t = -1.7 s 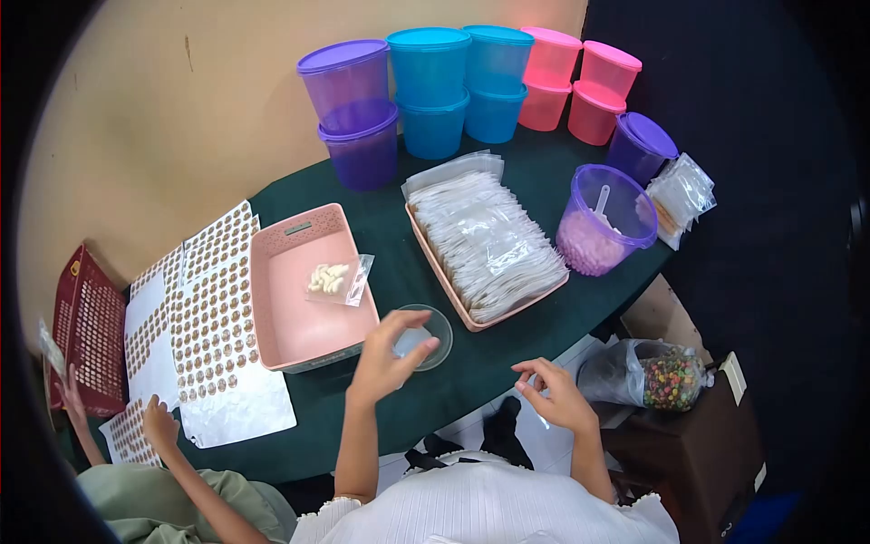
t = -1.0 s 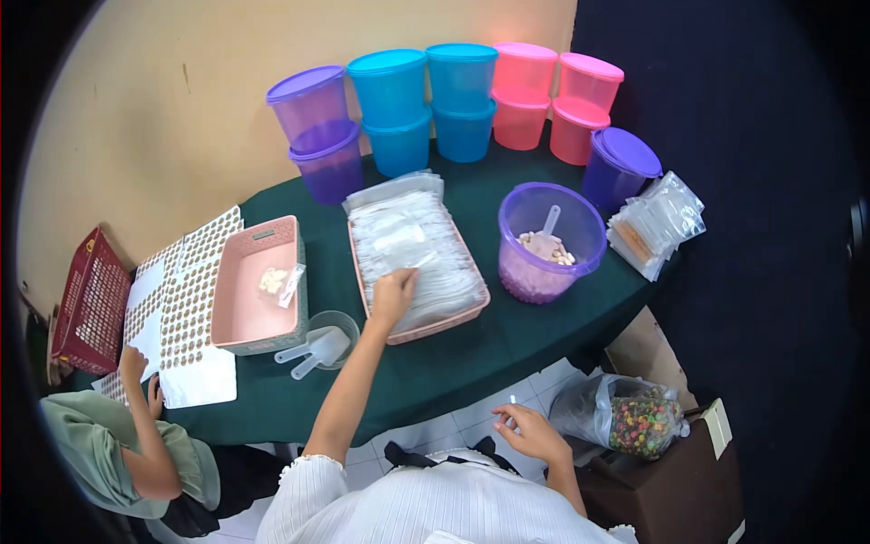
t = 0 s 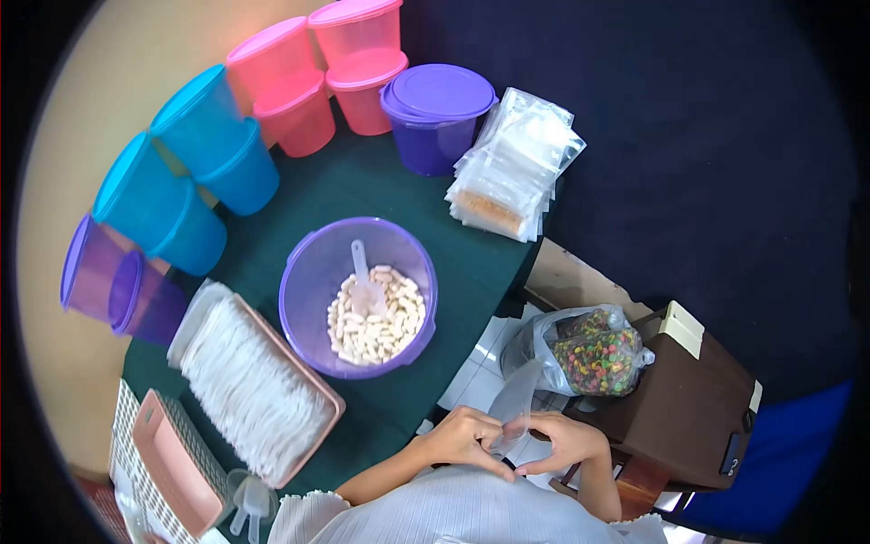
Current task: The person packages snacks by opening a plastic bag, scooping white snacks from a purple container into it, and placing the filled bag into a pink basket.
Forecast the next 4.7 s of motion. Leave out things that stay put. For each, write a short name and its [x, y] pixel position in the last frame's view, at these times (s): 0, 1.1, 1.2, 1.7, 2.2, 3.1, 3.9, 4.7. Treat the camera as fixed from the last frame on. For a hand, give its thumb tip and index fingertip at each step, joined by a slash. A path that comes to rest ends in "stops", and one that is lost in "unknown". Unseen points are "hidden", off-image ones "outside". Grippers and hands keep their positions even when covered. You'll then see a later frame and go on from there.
clear plastic zip bag: [514, 405] [323, 274] [329, 256] [407, 210] [397, 230] [330, 391] [313, 405] [378, 413]
translucent plastic scoop: [366, 291] [366, 291] [366, 291] [366, 291] [366, 291] [366, 291] [366, 291] [345, 298]
left hand: [508, 472]/[471, 444] [452, 351]/[402, 364] [450, 328]/[406, 342] [359, 264]/[333, 244] [335, 284]/[347, 302] [419, 392]/[332, 337] [404, 402]/[314, 372] [441, 400]/[360, 386]
right hand: [517, 472]/[505, 433] [401, 354]/[374, 317] [402, 322]/[378, 291] [467, 261]/[441, 246] [450, 241]/[431, 246] [381, 369]/[350, 369] [353, 397]/[350, 395] [353, 288]/[329, 291]

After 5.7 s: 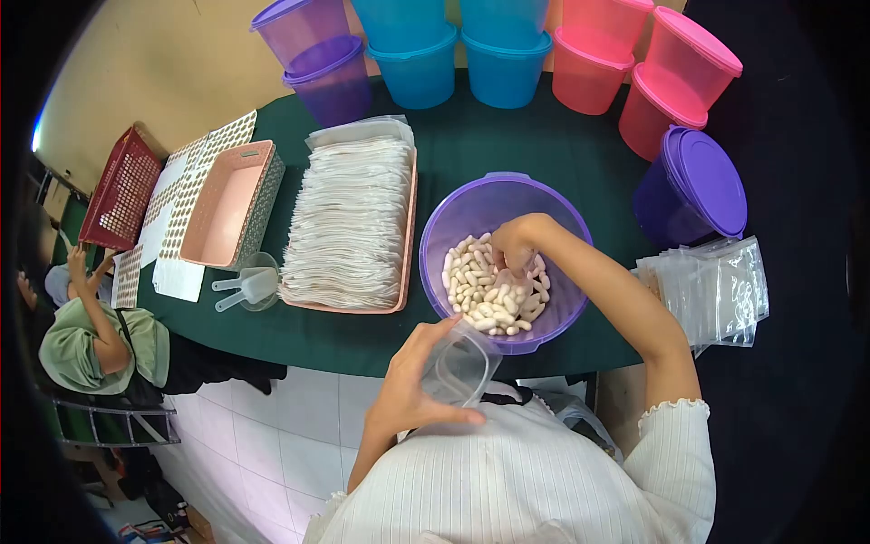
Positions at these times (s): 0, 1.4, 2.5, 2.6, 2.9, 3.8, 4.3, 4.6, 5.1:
clear plastic zip bag: [458, 367] [516, 269] [473, 250] [474, 251] [479, 254] [486, 253] [502, 255] stops
translucent plastic scoop: [514, 277] [544, 231] [516, 226] [515, 225] [524, 222] [553, 208] [560, 206] stops
left hand: [478, 420]/[454, 318] [538, 293]/[494, 231] [504, 267]/[435, 218] [505, 268]/[436, 218] [508, 271]/[442, 219] [519, 275]/[445, 212] [534, 286]/[472, 218] stops
right hand: [525, 285]/[507, 271] [574, 219]/[574, 213] [501, 234]/[499, 226] [496, 223]/[488, 219] [500, 285]/[487, 281] [578, 204]/[567, 199] [600, 188]/[585, 179] [611, 190]/[591, 175] [609, 193]/[589, 173]

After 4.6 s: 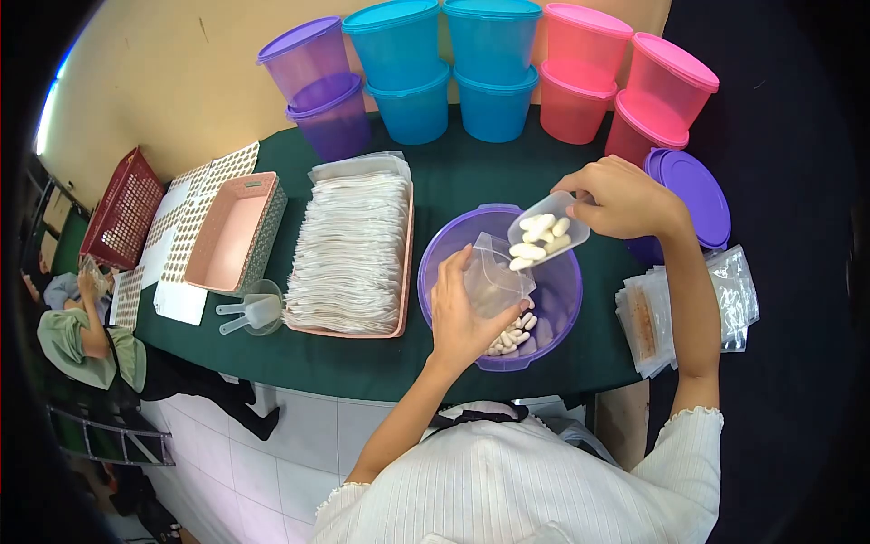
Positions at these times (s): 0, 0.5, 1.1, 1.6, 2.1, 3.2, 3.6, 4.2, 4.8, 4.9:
clear plastic zip bag: [495, 279] [495, 280] [427, 307] [485, 381] [411, 444] [249, 477] [212, 418] [199, 362] [167, 338] [164, 341]
translucent plastic scoop: [548, 230] [546, 230] [529, 268] [513, 290] stops
left hand: [520, 306]/[469, 248] [522, 306]/[468, 247] [331, 304]/[380, 238] [434, 376]/[441, 345] [370, 419]/[377, 411] [230, 468]/[238, 460] [196, 404]/[204, 400] [206, 357]/[206, 355] [171, 330]/[176, 329] [169, 330]/[176, 331]
right hand: [588, 212]/[570, 201] [586, 216]/[568, 199] [558, 267]/[547, 244] [524, 325]/[477, 330] [405, 401]/[399, 402] [242, 454]/[244, 454] [212, 394]/[216, 398] [208, 350]/[205, 345] [180, 323]/[183, 322] [179, 326]/[181, 324]

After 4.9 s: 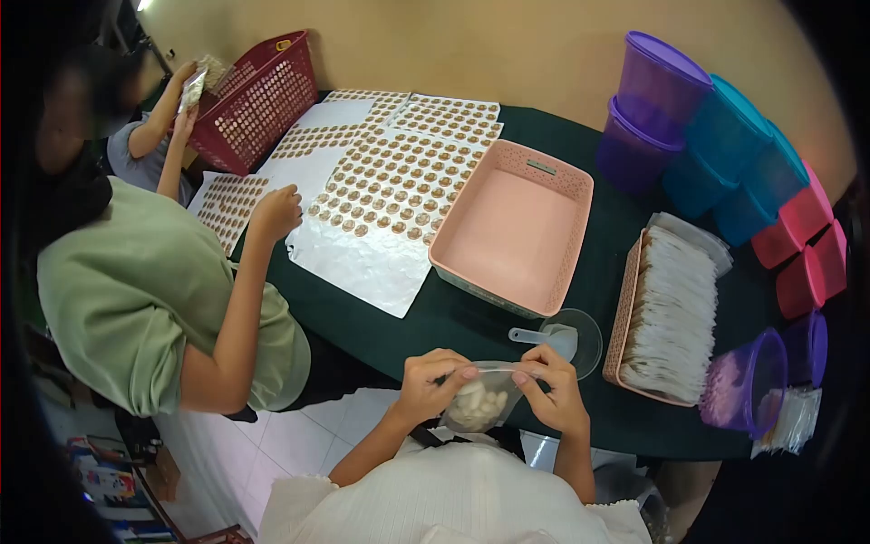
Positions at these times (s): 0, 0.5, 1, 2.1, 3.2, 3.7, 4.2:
clear plastic zip bag: [478, 397] [485, 418] [596, 226] [256, 214] stops
left hand: [472, 369]/[475, 368] [468, 383]/[473, 379] [497, 382]/[485, 355] [478, 397]/[485, 382] [563, 422]/[568, 410] [556, 422]/[559, 407] [586, 420]/[591, 405]
right hand: [520, 374]/[514, 368] [522, 385]/[510, 383] [582, 324]/[590, 283] [542, 372]/[545, 351] [667, 384]/[668, 380] [662, 382]/[664, 378] [684, 382]/[686, 381]

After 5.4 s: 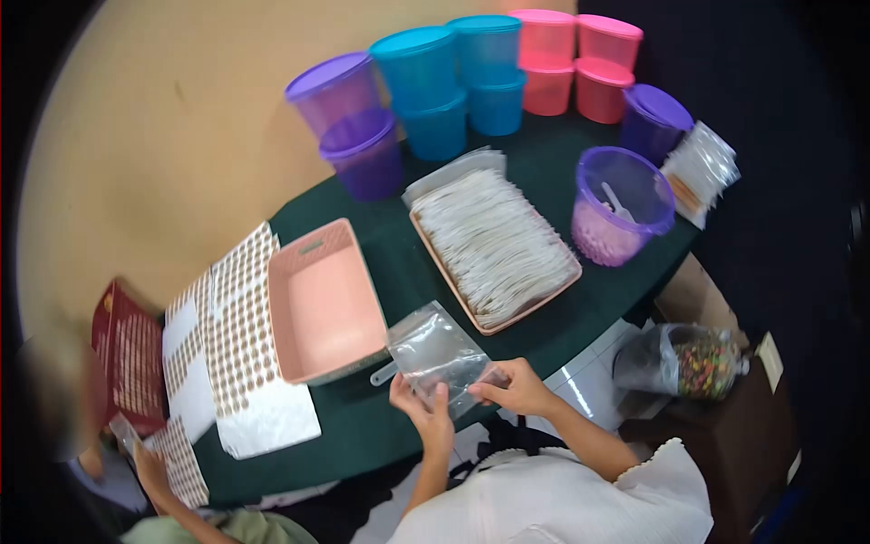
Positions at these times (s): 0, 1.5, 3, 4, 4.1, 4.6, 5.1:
clear plastic zip bag: [443, 358] [583, 284] [594, 306] [598, 299] [613, 285] [647, 229] [662, 209]
left hand: [440, 387]/[401, 378] [605, 306]/[599, 294] [631, 327]/[616, 342] [557, 323]/[532, 312] [570, 307]/[550, 298] [612, 249]/[592, 244] [704, 216]/[675, 167]
right hand: [471, 391]/[474, 390] [615, 308]/[610, 300] [608, 326]/[595, 311] [637, 294]/[628, 284] [645, 280]/[635, 269] [670, 208]/[654, 200] [667, 194]/[649, 190]

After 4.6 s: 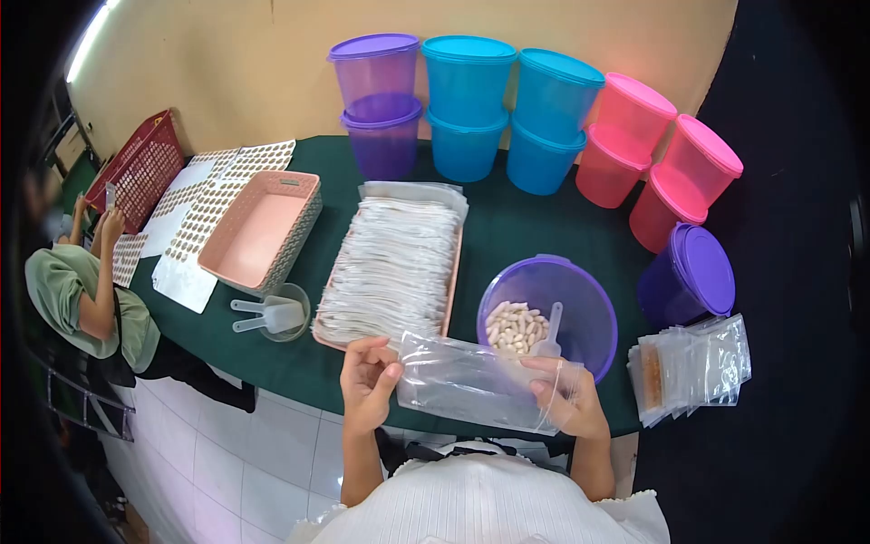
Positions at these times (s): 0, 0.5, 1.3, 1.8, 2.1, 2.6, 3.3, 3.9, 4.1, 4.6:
clear plastic zip bag: [478, 384] [527, 380] [494, 410] [510, 407] [511, 401] [499, 409] [555, 323] [550, 330] [529, 316] [534, 319]
translucent plastic scoop: [548, 345] [548, 345] [542, 357] [541, 319] [537, 327] [529, 344] [599, 279] [572, 303] [594, 258] [552, 344]
left hand: [398, 364]/[382, 342] [569, 437]/[567, 349] [519, 433]/[478, 376] [527, 431]/[507, 372] [525, 427]/[505, 372] [535, 440]/[480, 364] [577, 346]/[542, 290] [562, 347]/[539, 298] [554, 331]/[512, 288] [558, 332]/[513, 290]
right hand: [533, 389]/[522, 363] [565, 370]/[547, 348] [553, 345]/[542, 336] [550, 315]/[547, 312] [543, 328]/[547, 326] [553, 325]/[560, 328] [627, 262]/[631, 272] [603, 290]/[601, 280] [617, 265]/[619, 257] [559, 344]/[551, 340]

